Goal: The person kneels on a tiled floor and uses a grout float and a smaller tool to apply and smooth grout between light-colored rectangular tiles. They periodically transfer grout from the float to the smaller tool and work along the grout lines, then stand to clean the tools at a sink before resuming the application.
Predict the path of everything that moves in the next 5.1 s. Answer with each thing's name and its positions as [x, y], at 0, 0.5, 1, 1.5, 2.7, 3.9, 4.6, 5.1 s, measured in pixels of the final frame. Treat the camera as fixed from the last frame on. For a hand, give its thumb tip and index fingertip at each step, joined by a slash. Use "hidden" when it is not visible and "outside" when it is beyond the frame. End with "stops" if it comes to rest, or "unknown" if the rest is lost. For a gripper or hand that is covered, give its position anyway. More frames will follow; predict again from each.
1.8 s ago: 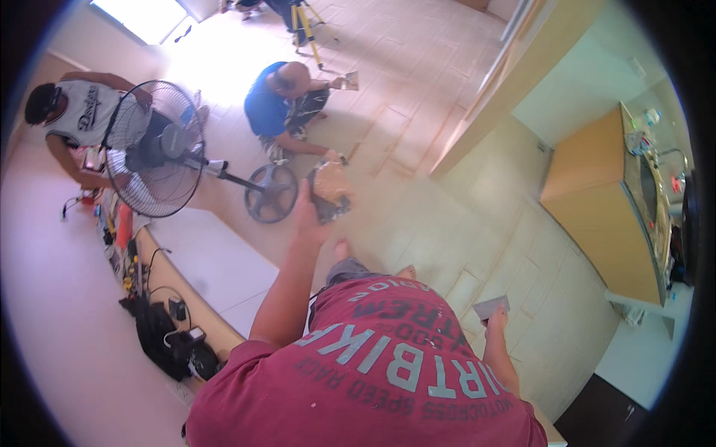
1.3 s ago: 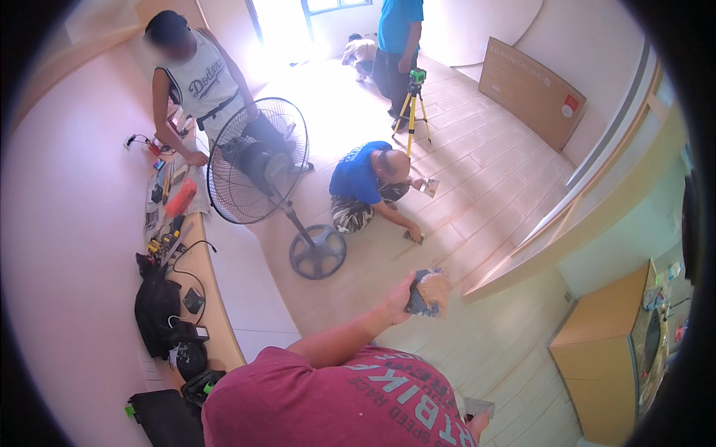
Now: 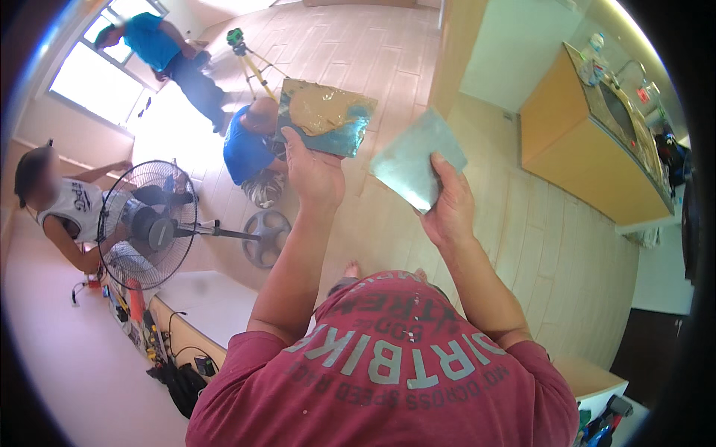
dark stained metal scraper: [324, 118] [395, 121] [377, 160] [359, 174] [449, 216] [472, 199] [449, 186] [379, 214]
shiny silver metal scraper: [417, 160] [441, 146] [478, 111] [401, 178] [485, 190] [361, 210] [389, 213] [361, 213]
left hand: [283, 129]/[301, 103] [374, 136]/[389, 125] [336, 138]/[370, 132] [330, 158]/[361, 149] [421, 190]/[447, 199] [347, 213]/[347, 193] [362, 196]/[379, 193] [355, 190]/[380, 187]
right hand: [441, 157]/[430, 146] [453, 143]/[443, 129] [487, 130]/[482, 102] [422, 194]/[389, 174] [486, 207]/[471, 195] [481, 224]/[477, 213] [458, 215]/[452, 194] [400, 242]/[369, 221]

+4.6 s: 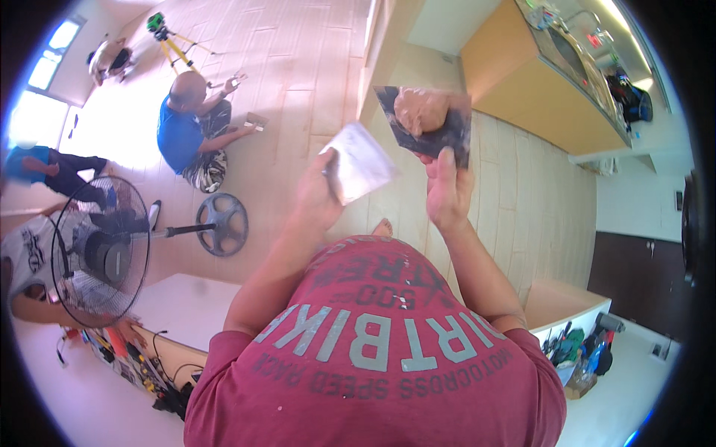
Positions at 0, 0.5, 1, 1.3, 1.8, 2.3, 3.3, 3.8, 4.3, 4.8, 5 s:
dark stained metal scraper: [427, 123] [357, 163] [382, 159] [449, 178] [475, 185] [498, 189] [465, 215] [457, 171] [458, 165] [432, 153] [437, 144]
shiny silver metal scraper: [358, 163] [330, 168] [331, 161] [335, 158] [424, 162] [396, 163] [369, 181] [360, 166] [332, 166] [295, 147] [337, 152]
left hand: [326, 149]/[343, 144] [320, 144]/[345, 136] [305, 149]/[323, 143] [308, 138]/[326, 134] [411, 136]/[414, 140] [374, 142]/[384, 146] [358, 156]/[374, 162] [339, 150]/[361, 146] [312, 152]/[330, 149] [270, 133]/[291, 126] [307, 132]/[327, 130]
right hand: [442, 151]/[431, 131] [383, 190]/[351, 172] [410, 173]/[386, 155] [463, 181]/[454, 179] [478, 194]/[474, 183] [509, 186]/[503, 181] [470, 216]/[467, 210] [461, 179]/[454, 172] [460, 171]/[450, 155] [441, 160]/[431, 149] [445, 150]/[435, 140]

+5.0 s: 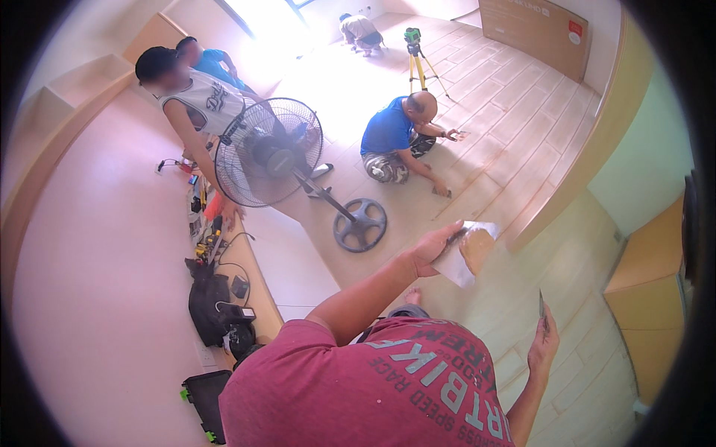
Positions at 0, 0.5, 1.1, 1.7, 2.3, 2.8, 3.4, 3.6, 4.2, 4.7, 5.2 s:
dark stained metal scraper: [543, 310] [533, 310] [529, 331] [530, 334] [564, 331] [586, 346] [565, 434] outside [516, 387] [524, 361] [517, 358]
shiny silver metal scraper: [468, 253] [418, 186] [448, 238] [443, 234] [515, 280] [600, 254] [600, 267] [612, 275] [557, 312] [547, 274] [542, 273]
left hand: [459, 220]/[475, 231] [408, 172]/[423, 177] [439, 214]/[453, 221] [434, 216]/[448, 221] [530, 250]/[529, 261] [617, 220]/[613, 224] [617, 247]/[617, 261] [628, 260]/[623, 272] [571, 300]/[568, 309] [560, 263]/[560, 259] [554, 262]/[556, 254]
right hand: [543, 320]/[545, 305] [535, 320]/[537, 307] [529, 339]/[533, 327] [530, 338]/[534, 326] [564, 354]/[558, 334] [575, 363]/[588, 347] [563, 445]/[570, 436] outside [517, 391]/[514, 387] [525, 356]/[521, 361] [518, 355]/[514, 361]

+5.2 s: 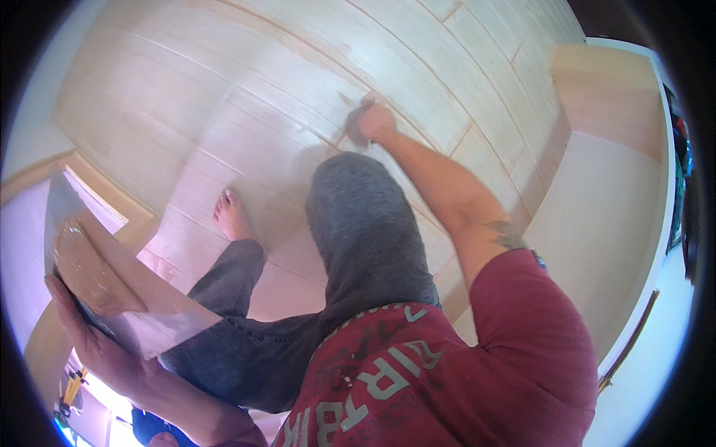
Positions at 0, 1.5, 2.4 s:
dark stained metal scraper: [359, 122] [370, 147] [355, 147]
shiny silver metal scraper: [114, 272] [137, 290] [130, 285]
left hand: [63, 303]/[55, 275] [91, 322]/[92, 285] [89, 314]/[88, 279]
right hand: [355, 121]/[366, 124] [383, 141]/[369, 133] [361, 154]/[356, 146]

